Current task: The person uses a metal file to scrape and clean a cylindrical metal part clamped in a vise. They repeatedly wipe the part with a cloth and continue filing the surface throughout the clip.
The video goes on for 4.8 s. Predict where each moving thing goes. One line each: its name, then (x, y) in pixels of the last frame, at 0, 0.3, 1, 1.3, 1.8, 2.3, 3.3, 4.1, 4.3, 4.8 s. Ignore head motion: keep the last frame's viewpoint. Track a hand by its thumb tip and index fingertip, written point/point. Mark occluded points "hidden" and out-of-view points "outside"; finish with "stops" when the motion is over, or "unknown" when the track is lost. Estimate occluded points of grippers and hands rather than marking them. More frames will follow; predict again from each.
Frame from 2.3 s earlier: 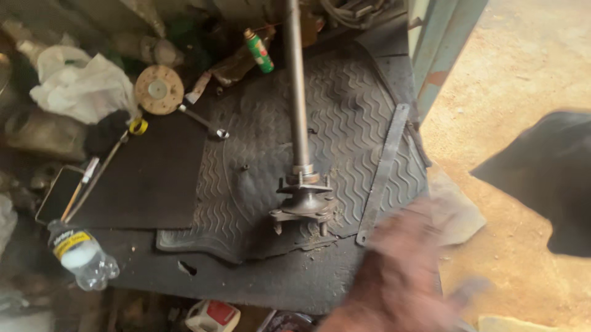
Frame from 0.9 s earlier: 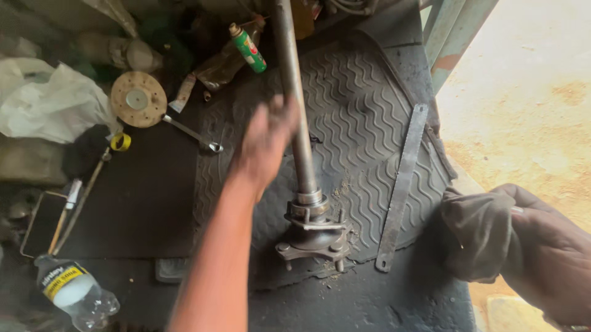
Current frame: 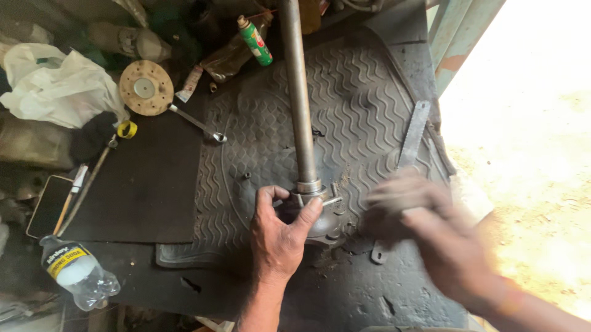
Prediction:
steel axle shaft with hub flange: (304, 143) (301, 141) (300, 142) (304, 141) (298, 144) (304, 146) (301, 139) (309, 142) (298, 137) (302, 126)
dirty gray cloth rag: (392, 210) (353, 195) (353, 196) (332, 203) (327, 210) (343, 201) (343, 185) (354, 212) (350, 214) (363, 224)
left hand: (318, 202)/(290, 193) (313, 196)/(291, 191) (290, 189)/(289, 183) (279, 188)/(292, 194) (282, 188)/(289, 193) (285, 195)/(291, 196) (280, 200)/(290, 189) (287, 199)/(297, 191) (279, 196)/(289, 191) (286, 181)/(299, 177)
right hand: (411, 214)/(389, 205) (330, 259)/(333, 210) (307, 278)/(308, 214) (298, 294)/(288, 231) (311, 280)/(306, 226) (326, 278)/(328, 218) (349, 241)/(335, 223) (354, 246)/(334, 220) (369, 212)/(350, 192) (372, 230)/(354, 204)

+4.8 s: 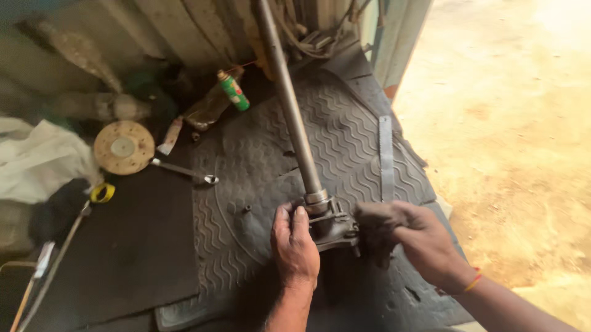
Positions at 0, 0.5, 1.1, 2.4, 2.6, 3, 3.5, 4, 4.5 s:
steel axle shaft with hub flange: (303, 155) (312, 145) (316, 149) (317, 154) (314, 158) (321, 153) (316, 153) (318, 153) (314, 156)
dirty gray cloth rag: (377, 229) (449, 231) (428, 215) (337, 213) (341, 215) (383, 195) (309, 217) (318, 225) (391, 258)
left hand: (298, 207)/(307, 202) (312, 204)/(319, 193) (324, 220)/(314, 198) (312, 219)/(328, 203) (310, 220)/(328, 211) (311, 218)/(327, 211) (314, 214)/(330, 207) (312, 213)/(327, 207) (298, 211)/(308, 201)
right hand: (386, 232)/(363, 213) (452, 230)/(447, 253) (448, 227)/(433, 209) (368, 236)/(349, 218) (365, 233)/(351, 219) (399, 206)/(384, 196) (320, 258)/(321, 214) (339, 237)/(330, 211) (403, 261)/(384, 247)

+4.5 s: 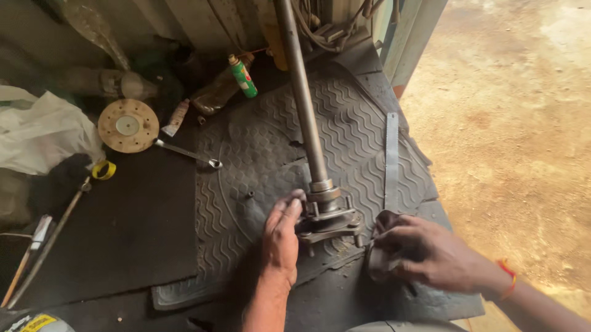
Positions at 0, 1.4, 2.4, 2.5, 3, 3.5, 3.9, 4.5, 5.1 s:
steel axle shaft with hub flange: (313, 148) (299, 149) (307, 150) (306, 149) (304, 152) stops
dirty gray cloth rag: (388, 244) (410, 266) stops
long flat metal file blade: (392, 180) (374, 166) (353, 198) (340, 193) (334, 203) (374, 193) (337, 201) (379, 194) (405, 197)
left hand: (295, 201)/(306, 192) (309, 201)/(309, 191) (316, 206)/(310, 194) (312, 205)/(313, 196) (303, 204)/(314, 191) (313, 208)/(309, 192) (311, 210)/(314, 190) (304, 211)/(306, 187) (311, 203)/(306, 190)
right hand: (397, 252)/(379, 239) (375, 147)/(371, 130) (358, 205)/(355, 198) (346, 197)/(344, 192) (343, 210)/(343, 203) (348, 195)/(351, 192) (345, 206)/(344, 200) (358, 199)/(361, 196) (388, 200)/(380, 188)

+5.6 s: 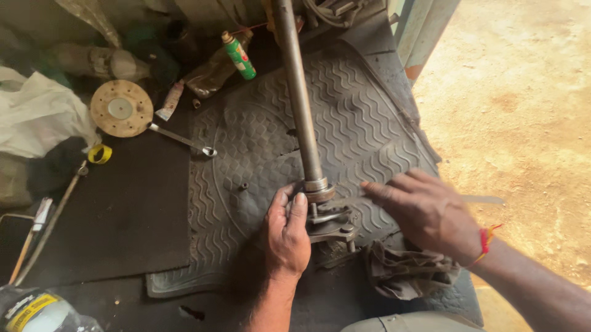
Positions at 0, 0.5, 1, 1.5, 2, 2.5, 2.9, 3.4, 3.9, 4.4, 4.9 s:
steel axle shaft with hub flange: (307, 143) (309, 142) (311, 143) (306, 137) (307, 134) (311, 135) (313, 145) (320, 144) (308, 142) (307, 136) (312, 137)
long flat metal file blade: (411, 200) (445, 199) (448, 198) (470, 200) (481, 201) (487, 252) (362, 200) (470, 185) (487, 239) (418, 198) (402, 192)
left hand: (299, 193)/(311, 184) (297, 192)/(309, 181) (296, 193)/(305, 179) (293, 190)/(300, 175) (323, 197)/(297, 174) (323, 216)/(290, 175) (320, 221)/(275, 186) (330, 216)/(271, 179) (321, 210)/(305, 199) (309, 189)/(303, 182) (312, 190)/(309, 184)
right hand: (385, 205)/(362, 182) (372, 209)/(359, 197) (385, 213)/(346, 190) (380, 201)/(346, 190) (419, 194)/(401, 177) (419, 232)/(414, 204) (377, 198)/(363, 186) (411, 198)/(402, 180) (424, 238)/(418, 218) (374, 206)/(367, 198) (358, 206)/(360, 204)

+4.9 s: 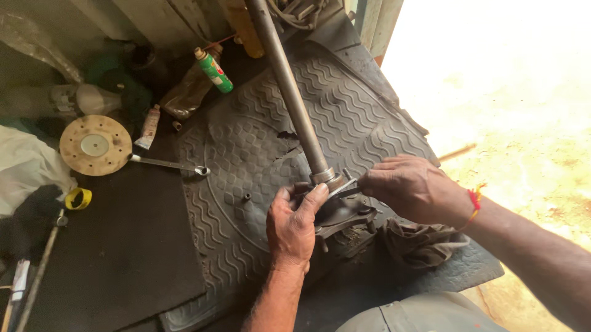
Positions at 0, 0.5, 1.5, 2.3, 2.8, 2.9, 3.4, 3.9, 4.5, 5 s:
steel axle shaft with hub flange: (307, 136) (306, 137) (311, 139) (306, 142) (301, 142) (300, 146) (316, 147) (309, 153) stops
long flat metal file blade: (406, 170) (430, 156) (438, 148) (414, 167) (478, 192) (474, 199) (459, 185) (455, 154) (441, 150) (439, 157)
left hand: (321, 188)/(313, 184) (320, 186)/(316, 188) (324, 189)/(317, 197) (312, 189)/(313, 193) (308, 194)/(307, 190) (307, 196)/(305, 190) (330, 186)/(320, 202) (316, 187)/(310, 201) (315, 186)/(315, 202) (310, 188)/(318, 206)
right hand: (368, 193)/(368, 191) (371, 193)/(367, 189) (368, 193)/(366, 190) (367, 193)/(368, 193) (411, 205)/(395, 181) (409, 215)/(388, 190) (398, 195)/(372, 183) (399, 194)/(377, 193) (394, 193)/(370, 192) (392, 192)/(366, 183)

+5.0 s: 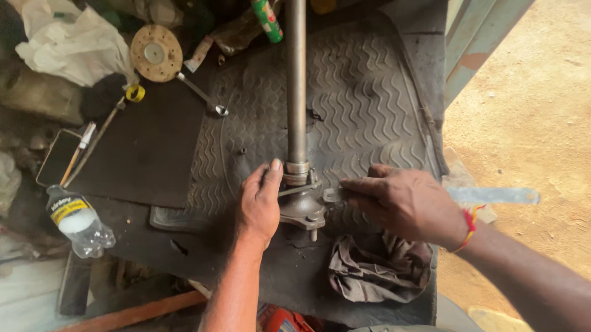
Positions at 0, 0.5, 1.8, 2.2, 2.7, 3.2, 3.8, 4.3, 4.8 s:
steel axle shaft with hub flange: (296, 127) (299, 125) (298, 132) (293, 127) (295, 125) (296, 122) (285, 118) (284, 105) (301, 108)
long flat metal file blade: (434, 196) (424, 195) (431, 199) (440, 201) (438, 196) (398, 203) (333, 187) (318, 197) (350, 207)
left hand: (276, 162)/(285, 180) (279, 160)/(287, 171) (275, 168)/(278, 174) (272, 163)/(284, 177) (273, 161)/(284, 178) (274, 159)/(284, 177) (266, 155)/(276, 163) (258, 144)/(273, 154) (286, 125)/(301, 144)
right hand: (355, 205)/(339, 182) (356, 211)/(341, 188) (351, 209)/(339, 188) (359, 208)/(345, 187) (349, 203)/(332, 183) (357, 213)/(366, 193) (319, 196)/(322, 190) (298, 210)/(301, 190) (309, 223)/(324, 203)

